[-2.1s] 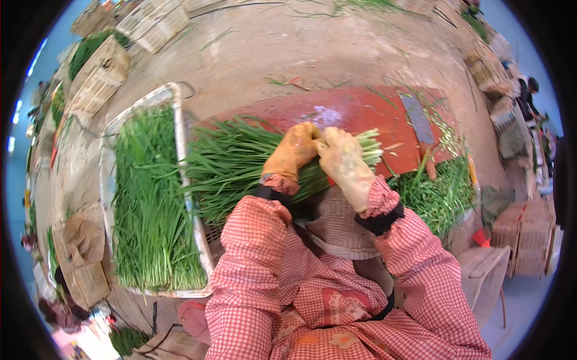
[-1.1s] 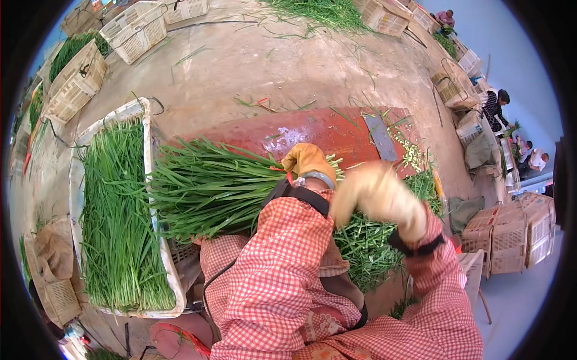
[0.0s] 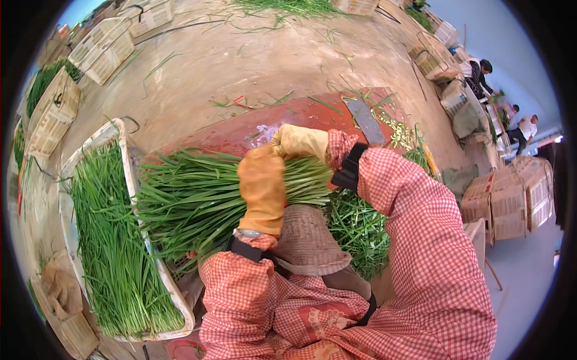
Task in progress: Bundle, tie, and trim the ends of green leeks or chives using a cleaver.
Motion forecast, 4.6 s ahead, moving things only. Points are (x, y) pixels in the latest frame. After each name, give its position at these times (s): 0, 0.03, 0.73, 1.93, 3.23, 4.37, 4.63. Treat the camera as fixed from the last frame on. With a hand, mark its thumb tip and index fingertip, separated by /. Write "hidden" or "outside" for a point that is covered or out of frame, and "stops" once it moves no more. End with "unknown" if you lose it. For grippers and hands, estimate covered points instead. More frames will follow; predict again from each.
bundle of green chives: (230, 193) (228, 193) (255, 190) hidden (206, 163) (269, 128) (276, 116)
red tie band: (283, 199) (284, 200) (282, 188) hidden hidden (297, 192) (307, 200)
left hand: (276, 165)/(277, 168) (275, 162)/(276, 166) (283, 164)/(275, 154) (252, 213)/(254, 160) (269, 168)/(269, 119) (297, 300)/(326, 277) (296, 194)/(293, 172)
right hand: (272, 159)/(274, 159) (276, 158)/(278, 159) (281, 159)/(274, 154) (280, 198)/(260, 151) (362, 168)/(371, 150) (343, 160)/(306, 144) (361, 187)/(328, 146)

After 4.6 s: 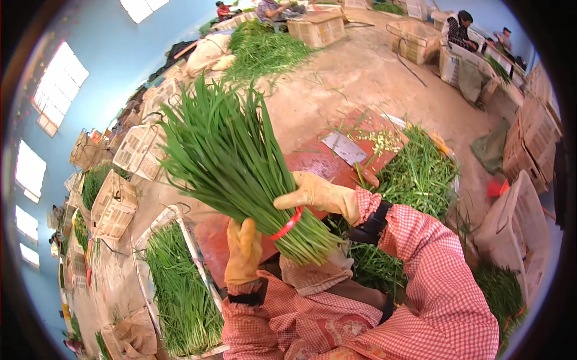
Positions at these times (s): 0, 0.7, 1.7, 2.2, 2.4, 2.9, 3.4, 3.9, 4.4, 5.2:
bundle of green chives: (248, 180) (248, 151) (241, 224) (241, 226) (240, 222) (240, 219) (244, 218) (245, 221) (246, 219) (250, 220)
red tie band: (288, 225) (277, 204) (257, 216) hidden hidden hidden hidden hidden hidden hidden
cleaver with wooden handle: (346, 150) (346, 150) (346, 150) (344, 150) (344, 151) (349, 151) (298, 197) (298, 199) (294, 182) (294, 182)
left hand: (262, 222)/(254, 209) (254, 168)/(248, 159) (225, 250)/(238, 248) (285, 230)/(269, 190) (284, 231)/(267, 189) (287, 212)/(277, 201) (298, 214)/(282, 200) stops
right hand: (276, 205)/(261, 189) (255, 174)/(247, 145) (346, 164)/(350, 155) (364, 179)/(363, 161) (364, 176)/(364, 163) (354, 189)/(357, 177) (317, 241)/(320, 227) (317, 245)/(322, 230) (310, 210)/(314, 210) (301, 209)/(309, 207)

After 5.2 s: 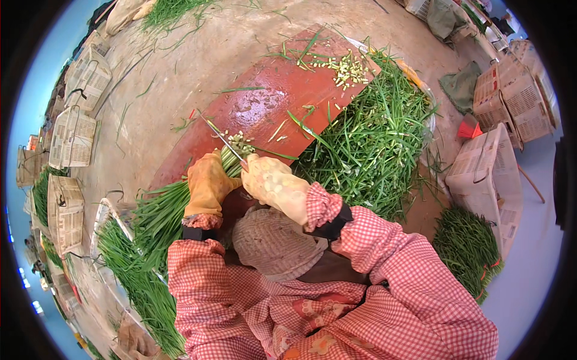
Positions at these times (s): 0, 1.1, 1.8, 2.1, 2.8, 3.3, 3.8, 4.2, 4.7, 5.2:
bundle of green chives: (183, 200) (176, 199) (177, 209) (175, 218) (196, 249) (229, 232) (242, 240) (254, 242) stops
red tie band: hidden hidden (199, 199) (171, 213) (195, 277) (234, 268) (249, 277) (258, 273) (251, 292) (245, 299)
cleaver with wooden handle: (225, 143) (216, 146) (369, 89) (303, 92) (284, 105) stops
left hand: (238, 182)/(220, 164) (227, 180)/(214, 162) (207, 207)/(183, 172) (189, 216)/(170, 180) (218, 249)/(173, 213) (251, 239)/(195, 206) (269, 256)/(225, 212) (283, 263)/(246, 201) (256, 266)/(232, 218) (276, 266)/(240, 206)
right hand: (243, 174)/(253, 169) (240, 175)/(245, 172) (370, 126)/(374, 127) (323, 126)/(334, 109) (283, 221)/(302, 226) (324, 251)/(324, 198) (339, 230)/(349, 217) (405, 216)/(396, 240) (460, 172)/(459, 132) (516, 119)/(520, 107)

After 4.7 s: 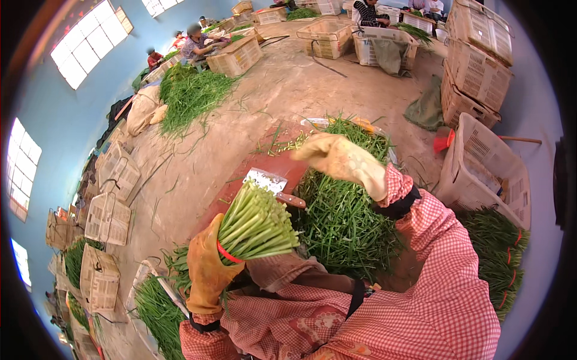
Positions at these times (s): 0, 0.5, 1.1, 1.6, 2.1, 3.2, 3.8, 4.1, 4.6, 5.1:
bundle of green chives: (239, 245) (237, 240) (227, 239) (228, 234) (198, 244) outside outside outside outside outside
red tie band: (228, 256) (221, 250) (212, 244) (217, 242) (192, 243) hidden outside outside outside outside
left hand: (237, 254)/(218, 217) (242, 245)/(220, 210) (236, 241)/(219, 210) (238, 240)/(222, 210) (210, 240)/(198, 218) outside outside outside outside (440, 359)/(442, 359)
right hand: (312, 170)/(297, 153) (302, 127)/(297, 122) (252, 191)/(222, 195) (283, 209)/(287, 195) (299, 176)/(297, 176) outside outside outside outside outside

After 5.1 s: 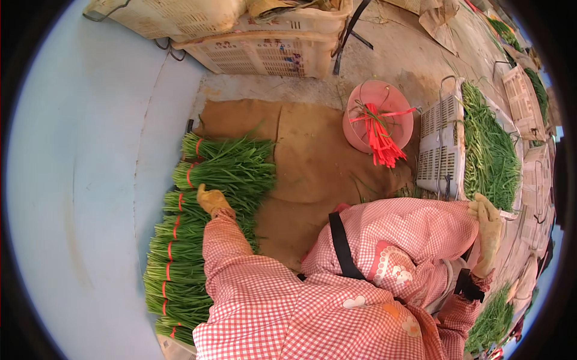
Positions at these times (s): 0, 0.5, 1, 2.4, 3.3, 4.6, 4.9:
red tie band: hidden hidden (371, 166) (462, 283) (458, 305) (466, 279) (469, 275)
left hand: (209, 189)/(205, 186) (344, 148)/(342, 159) (355, 176)/(353, 178) (473, 291)/(474, 288) (463, 308)/(458, 305) (471, 276)/(473, 272) (471, 275)/(475, 271)
right hand: (480, 204)/(477, 195) (489, 244)/(489, 238) (480, 247)/(480, 239) (468, 291)/(461, 285) (476, 314)/(480, 312) (453, 284)/(450, 284) (452, 289)/(451, 288)

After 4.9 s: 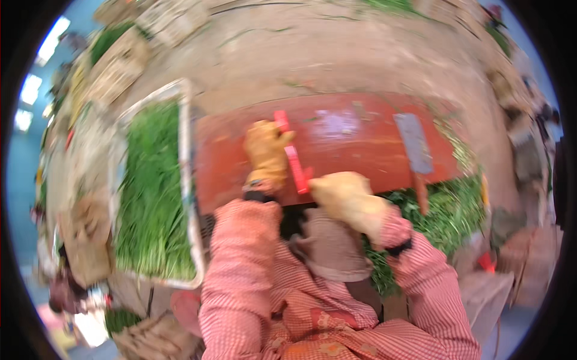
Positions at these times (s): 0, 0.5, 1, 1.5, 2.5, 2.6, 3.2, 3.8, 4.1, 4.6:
red tie band: (291, 153) (287, 140) (297, 145) (297, 145) (297, 145) (297, 145) (297, 145) (297, 145) hidden hidden
loose bunch of green chives: hidden hidden hidden (152, 238) (138, 234) (138, 234) (137, 231) (91, 210) (44, 211) (303, 319)
left hand: (294, 135)/(283, 131) (260, 151)/(260, 150) (143, 272)/(146, 269) (151, 262)/(153, 259) (139, 246)/(133, 238) (139, 245)/(134, 237) (113, 279)/(113, 273) (177, 232)/(154, 227) (124, 262)/(130, 251) (227, 299)/(266, 261)
right hand: (321, 193)/(320, 190) (298, 140)/(286, 138) (191, 230)/(164, 221) (172, 252)/(145, 253) (152, 246)/(124, 235) (153, 245)/(123, 235) (151, 246)/(129, 239) (89, 211)/(79, 195) (45, 215)/(27, 194) outside

